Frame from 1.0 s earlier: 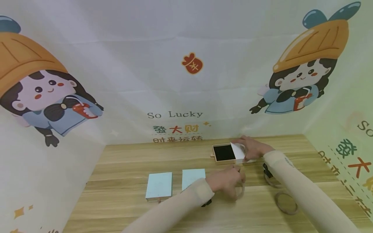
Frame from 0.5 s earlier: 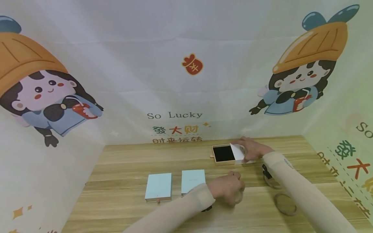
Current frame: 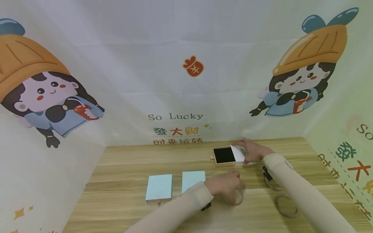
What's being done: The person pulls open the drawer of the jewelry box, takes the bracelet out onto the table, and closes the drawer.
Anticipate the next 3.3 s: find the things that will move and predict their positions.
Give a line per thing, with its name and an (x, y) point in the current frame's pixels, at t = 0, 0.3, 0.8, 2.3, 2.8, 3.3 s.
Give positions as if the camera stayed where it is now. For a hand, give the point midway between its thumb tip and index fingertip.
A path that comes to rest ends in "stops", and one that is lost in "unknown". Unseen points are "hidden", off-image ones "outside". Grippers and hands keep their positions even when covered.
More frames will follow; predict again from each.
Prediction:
left hand: (232, 190) (229, 171) (214, 147) (208, 156) stops

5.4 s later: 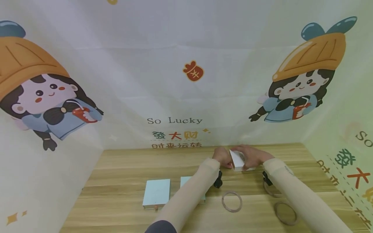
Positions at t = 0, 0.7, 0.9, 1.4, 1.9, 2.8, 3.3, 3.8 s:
right hand: (229, 157) (231, 153) (233, 152) (242, 159) (242, 161) (239, 153) (236, 151) (236, 150)

